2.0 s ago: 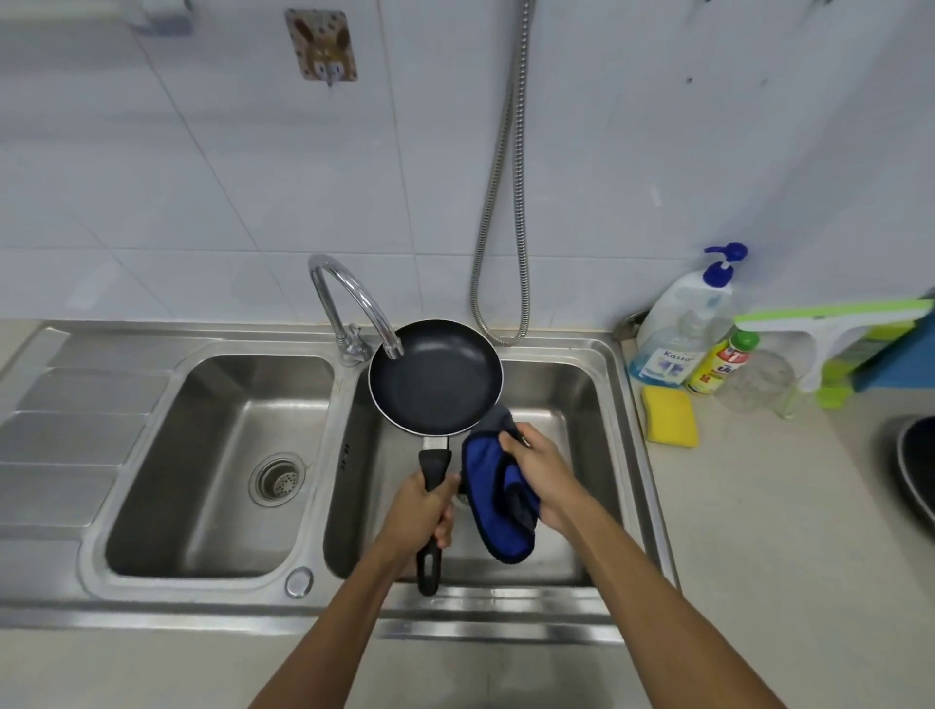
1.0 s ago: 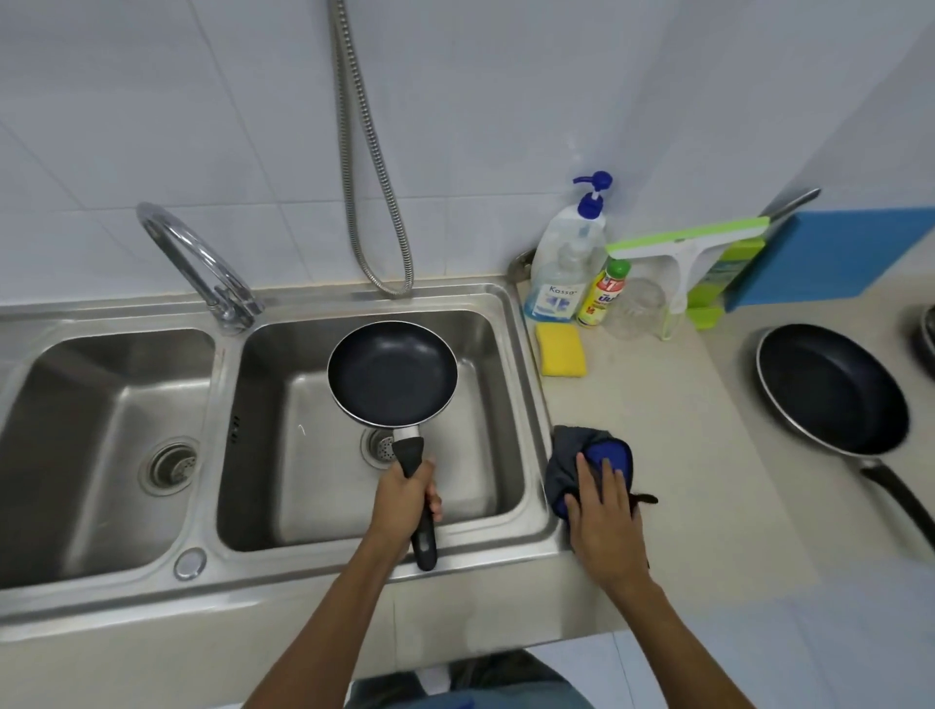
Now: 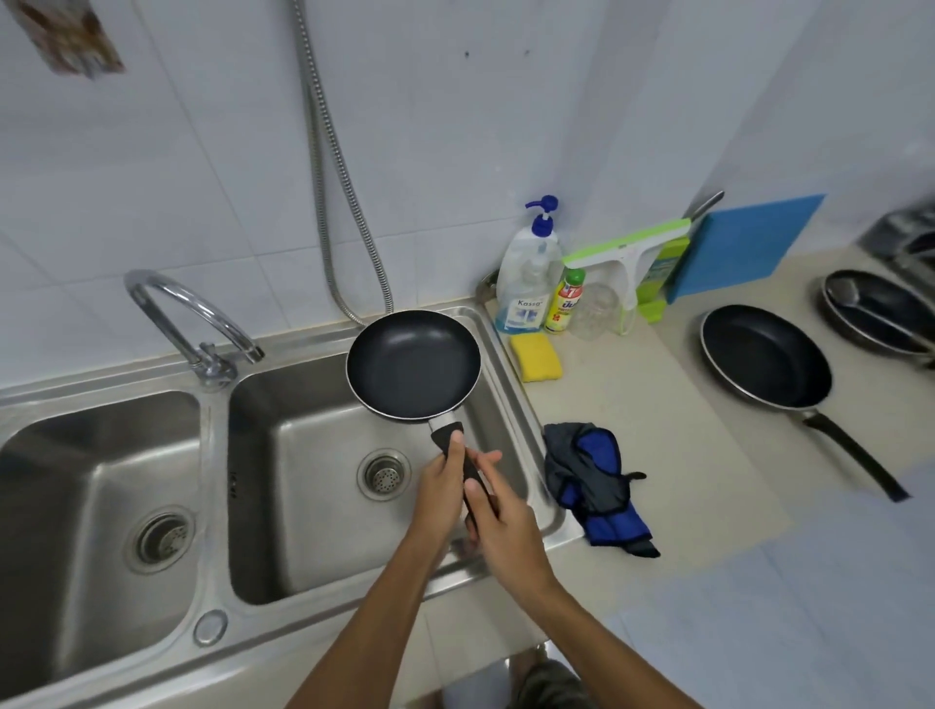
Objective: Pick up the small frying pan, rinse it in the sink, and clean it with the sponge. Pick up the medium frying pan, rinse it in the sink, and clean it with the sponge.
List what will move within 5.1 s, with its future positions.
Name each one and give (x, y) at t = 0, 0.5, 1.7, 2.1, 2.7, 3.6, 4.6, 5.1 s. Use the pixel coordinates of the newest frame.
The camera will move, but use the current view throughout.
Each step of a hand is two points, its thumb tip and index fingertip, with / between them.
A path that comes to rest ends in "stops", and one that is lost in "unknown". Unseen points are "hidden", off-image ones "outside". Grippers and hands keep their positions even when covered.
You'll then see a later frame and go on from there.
small black frying pan: (413, 364) (545, 340) (644, 380) (643, 381) (643, 382) stops
left hand: (459, 434)/(495, 457) (606, 424)/(610, 445) (707, 457)/(715, 469) (706, 460)/(713, 469) (711, 460)/(715, 469) (758, 501)/(734, 469) (844, 424)/(857, 439) (854, 423)/(846, 435)
right hand: (471, 482)/(470, 446) (629, 457)/(624, 426) (736, 483)/(727, 458) (735, 488)/(726, 463) (736, 491)/(724, 469) (805, 483)/(784, 460) (872, 434)/(854, 424) (871, 431)/(847, 423)

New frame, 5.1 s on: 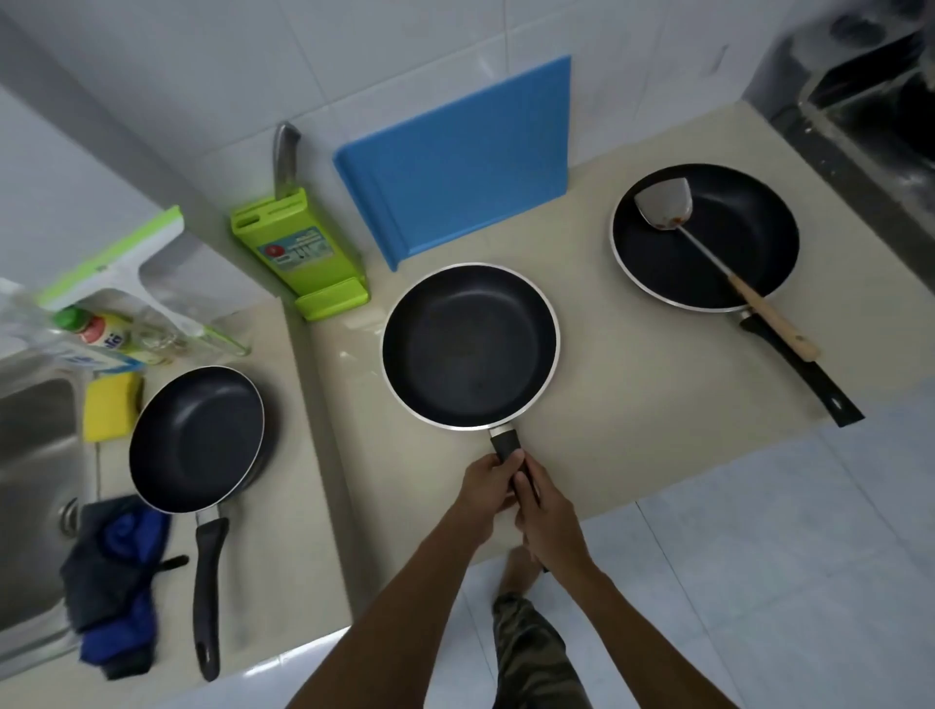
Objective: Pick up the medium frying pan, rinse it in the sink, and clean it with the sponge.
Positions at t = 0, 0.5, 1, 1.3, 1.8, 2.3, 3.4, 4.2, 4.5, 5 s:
medium black frying pan: (469, 346) (398, 353) outside outside outside outside outside outside outside outside
left hand: (523, 455)/(526, 466) (477, 475)/(485, 483) (115, 641)/(145, 650) outside outside outside outside outside outside outside
right hand: (519, 477)/(516, 455) (468, 523)/(474, 479) outside/(70, 669) outside outside outside outside outside stops

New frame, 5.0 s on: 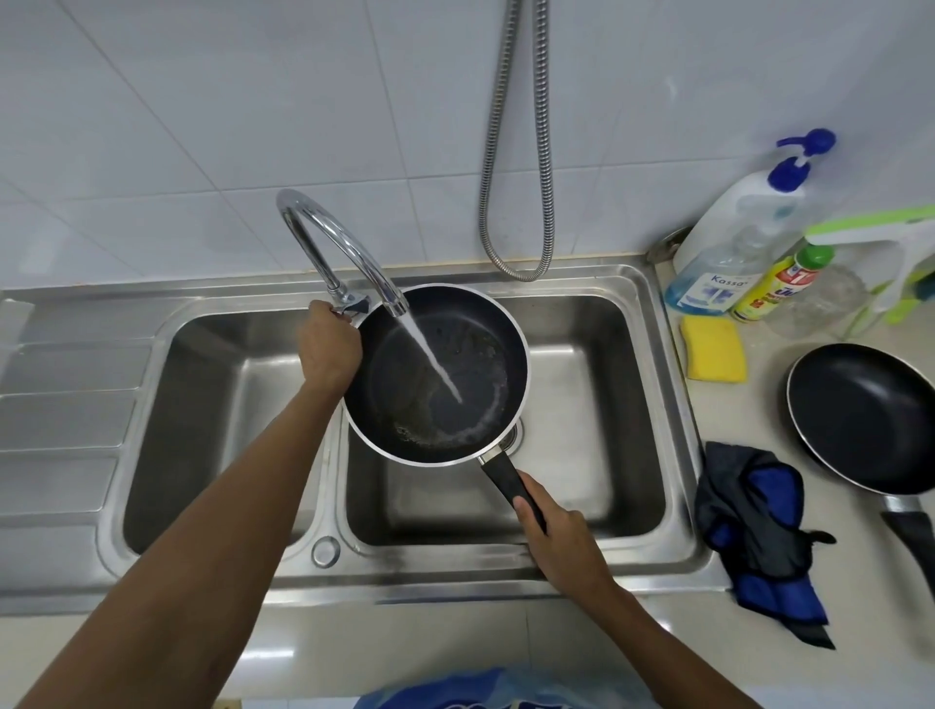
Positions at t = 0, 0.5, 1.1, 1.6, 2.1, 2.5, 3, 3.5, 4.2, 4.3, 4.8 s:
medium black frying pan: (437, 376) (435, 376) (433, 384) (445, 390) (467, 401) (484, 406) (478, 408) (507, 395) (495, 397) (485, 392) (474, 392)
yellow and green sponge: (713, 348) (713, 348) (713, 348) (713, 348) (713, 348) (697, 336) (685, 326) (436, 382) (435, 352) (422, 353) (528, 420)
chrome faucet lever: (351, 306) (349, 277) (348, 290) stops
left hand: (335, 323)/(330, 313) (349, 286)/(324, 269) (480, 481)/(473, 508) (532, 475)/(541, 503) (543, 499)/(548, 525) (536, 528)/(541, 560) (488, 550)/(491, 573) (495, 546)/(490, 558) (490, 534)/(484, 552) (481, 528)/(476, 548) (454, 519)/(445, 535)
right hand: (520, 500)/(516, 469) (520, 502)/(521, 467) (518, 506)/(509, 477) (526, 540)/(515, 507) (555, 554)/(531, 535) (708, 360)/(726, 343) (688, 355)/(708, 333) (452, 414)/(435, 395) (449, 382)/(434, 355) (429, 378)/(420, 362) (545, 426)/(529, 424)

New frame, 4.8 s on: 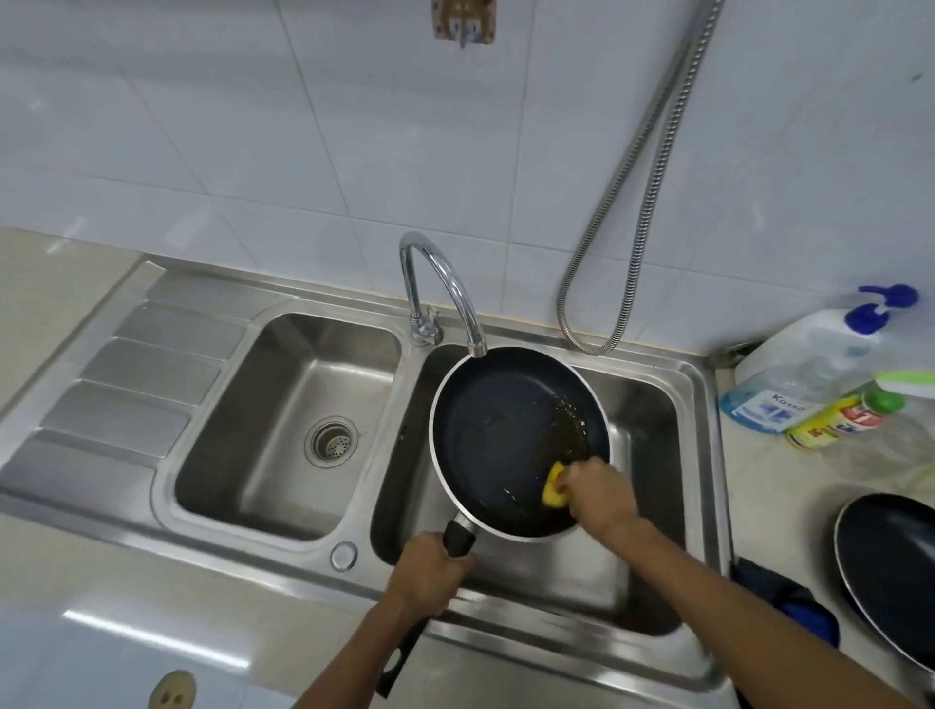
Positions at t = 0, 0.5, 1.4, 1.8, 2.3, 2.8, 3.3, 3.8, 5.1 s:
medium black frying pan: (519, 443) (523, 453) (526, 451) (502, 461) (503, 450) (527, 459) (505, 465) (495, 455) (518, 462)
yellow and green sponge: (558, 485) (465, 404) (455, 430) (548, 461) (446, 483) (527, 408) (509, 532) (473, 499) (633, 471)
left hand: (472, 560)/(459, 573) (461, 571)/(450, 584) (464, 567)/(453, 577) (457, 581)/(448, 596) (458, 570)/(451, 589) (468, 573)/(456, 584) (462, 582)/(454, 600) (460, 570)/(453, 589) (503, 552)/(478, 575)
right hand: (578, 494)/(562, 489) (464, 416)/(468, 413) (453, 445)/(455, 443) (544, 459)/(556, 452) (451, 497)/(455, 500) (539, 425)/(543, 408) (510, 529)/(526, 537) (478, 499)/(487, 503) (635, 448)/(631, 452)

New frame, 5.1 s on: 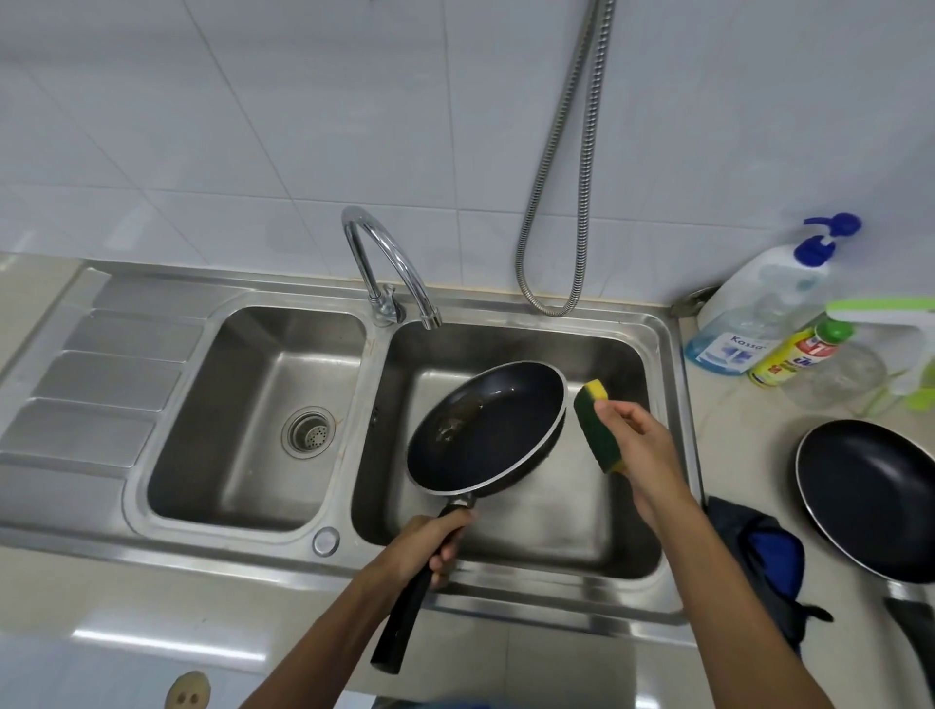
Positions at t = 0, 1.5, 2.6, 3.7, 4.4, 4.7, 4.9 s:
medium black frying pan: (486, 430) (520, 415) (498, 411) (498, 373) (491, 367) stops
yellow and green sponge: (599, 425) (728, 417) stops
chrome faucet lever: (387, 303) (387, 303) (387, 303) (392, 286) (391, 326) stops
left hand: (479, 517)/(455, 543) (541, 529)/(549, 538) (531, 517)/(540, 547) (391, 314)/(398, 294) (399, 363)/(386, 339) (393, 366)/(390, 355) (424, 436)/(426, 448)
right hand: (598, 403)/(596, 407) (596, 488)/(596, 468) (530, 553)/(535, 512) (520, 518)/(540, 474) (510, 509)/(528, 466) stops

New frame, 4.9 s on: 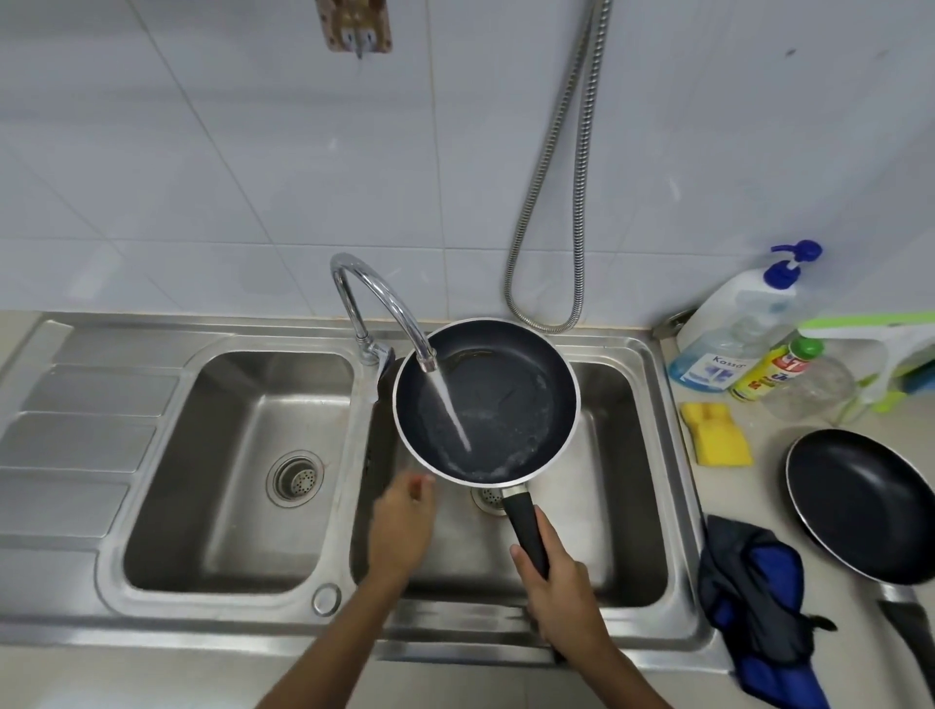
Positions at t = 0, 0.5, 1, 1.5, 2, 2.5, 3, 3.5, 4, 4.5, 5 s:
medium black frying pan: (486, 402) (512, 433) (490, 446) (546, 447) (523, 470) (561, 444) (537, 452) (480, 447) (473, 432) (473, 436) (505, 431)
left hand: (425, 479)/(427, 491) (583, 537)/(589, 563) (567, 536)/(575, 567) (612, 537)/(616, 573) (596, 552)/(599, 588) (637, 509)/(634, 562) (605, 526)/(624, 566) (556, 553)/(573, 573) (542, 545)/(547, 564) (531, 553)/(538, 583) (374, 381)/(385, 407)
right hand: (514, 549)/(527, 502) (553, 595)/(566, 536) (553, 603)/(563, 535) (591, 603)/(608, 536) (580, 619)/(590, 547) (635, 613)/(622, 528) (593, 599)/(600, 524) (538, 611)/(545, 539) (519, 603)/(530, 537) (517, 608)/(527, 540) (562, 610)/(580, 536)

